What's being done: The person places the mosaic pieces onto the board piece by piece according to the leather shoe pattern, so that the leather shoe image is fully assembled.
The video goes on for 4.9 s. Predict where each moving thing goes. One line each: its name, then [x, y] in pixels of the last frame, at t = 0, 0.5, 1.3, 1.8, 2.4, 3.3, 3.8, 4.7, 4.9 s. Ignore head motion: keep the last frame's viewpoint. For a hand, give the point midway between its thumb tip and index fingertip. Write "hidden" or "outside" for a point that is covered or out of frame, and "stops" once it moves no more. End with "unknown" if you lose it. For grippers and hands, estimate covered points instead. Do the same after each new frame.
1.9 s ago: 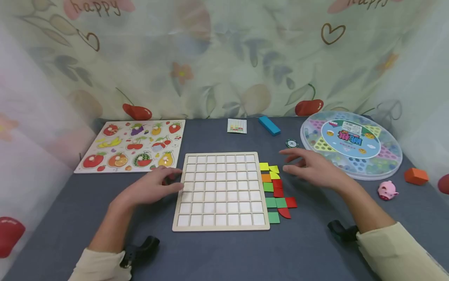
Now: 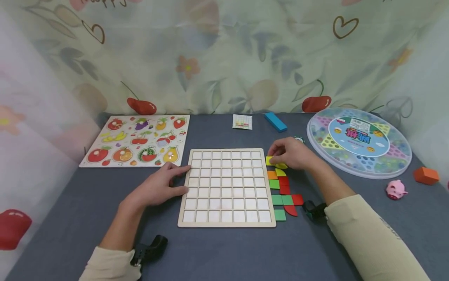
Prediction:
yellow quarter-circle tile: [281, 165] [279, 164] [267, 155] [240, 168] [214, 177] [204, 183] stops
right hand: [268, 158] [275, 162] [264, 157] [239, 166] [216, 173] [206, 179] [207, 179] [252, 165] [266, 165]

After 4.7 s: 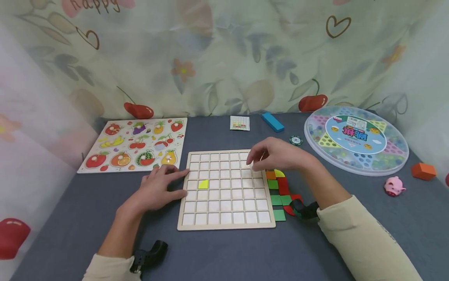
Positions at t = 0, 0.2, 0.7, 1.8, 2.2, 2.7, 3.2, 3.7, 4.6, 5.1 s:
yellow quarter-circle tile: [279, 173] [279, 173] [276, 174] [249, 171] [228, 182] [224, 184] stops
yellow square tile: [268, 163] [268, 163] [268, 163] [268, 163] [268, 163] [268, 163] [268, 163] [268, 162] [270, 161] [251, 160]
right hand: [250, 166] [264, 166] [274, 171] [246, 168] [228, 178] [223, 182] [225, 181] [247, 165] [268, 158] [250, 157]

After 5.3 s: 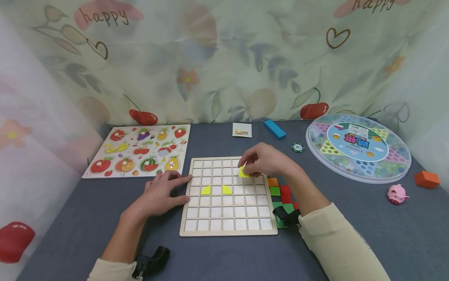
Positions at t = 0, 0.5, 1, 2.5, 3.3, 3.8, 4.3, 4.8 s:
yellow square tile: [243, 172] [223, 189] [215, 200] stops
orange square tile: [273, 182] [273, 182] [273, 182] [273, 182] [267, 176] [229, 187] [207, 198] [204, 200]
right hand: [242, 169] [223, 185] [216, 195] [270, 177] [264, 173] [229, 184] [206, 194] [204, 195]

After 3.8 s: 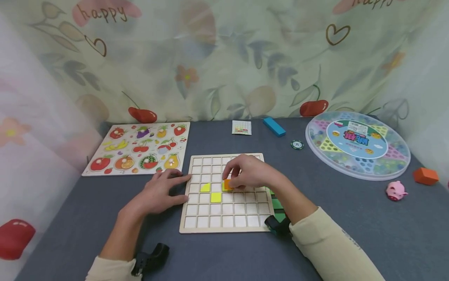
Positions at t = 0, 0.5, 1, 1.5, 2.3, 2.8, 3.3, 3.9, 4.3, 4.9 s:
orange square tile: [229, 184] [206, 195] stops
green square tile: [276, 204] [276, 204] [276, 204] [276, 204] [276, 204] [276, 204] [276, 204] [277, 202] [264, 188] [226, 193]
right hand: [229, 182] [206, 191] [204, 193] [204, 193] [252, 183] [274, 186] [276, 196] [276, 199] [260, 185] [226, 189]

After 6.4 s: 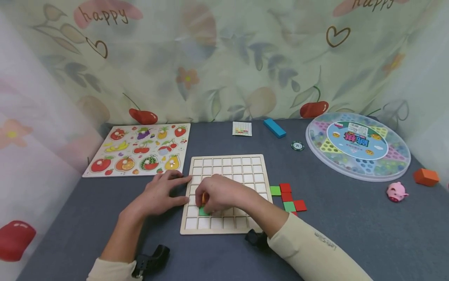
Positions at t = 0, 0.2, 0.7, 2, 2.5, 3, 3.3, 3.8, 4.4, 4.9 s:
red square tile: [286, 188] [286, 188] hidden [279, 182] [247, 187] [219, 205] [216, 211] stops
right hand: [203, 207] [209, 203] [247, 189] [276, 180] [245, 184] [220, 199] [215, 205] [215, 204] [251, 193] [278, 192]

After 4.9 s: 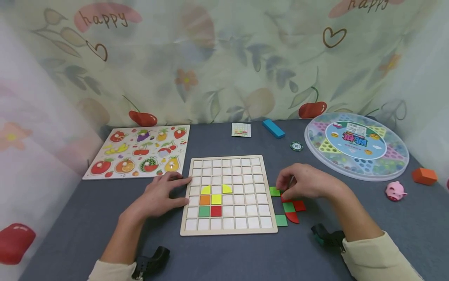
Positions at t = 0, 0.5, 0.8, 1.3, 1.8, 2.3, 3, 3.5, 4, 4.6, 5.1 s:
red square tile: [286, 199] [285, 198] [285, 200] [284, 198] [256, 191] [230, 208] [228, 211] stops
lime green square tile: [274, 191] [274, 191] [274, 191] [274, 191] [274, 191] [274, 191] [274, 191] [274, 191] [274, 191] [274, 191] [264, 187]
right hand: [277, 192] [283, 194] [281, 196] [280, 196] [255, 188] [230, 202] [228, 204] [253, 199] [274, 191] [272, 189] [261, 184]

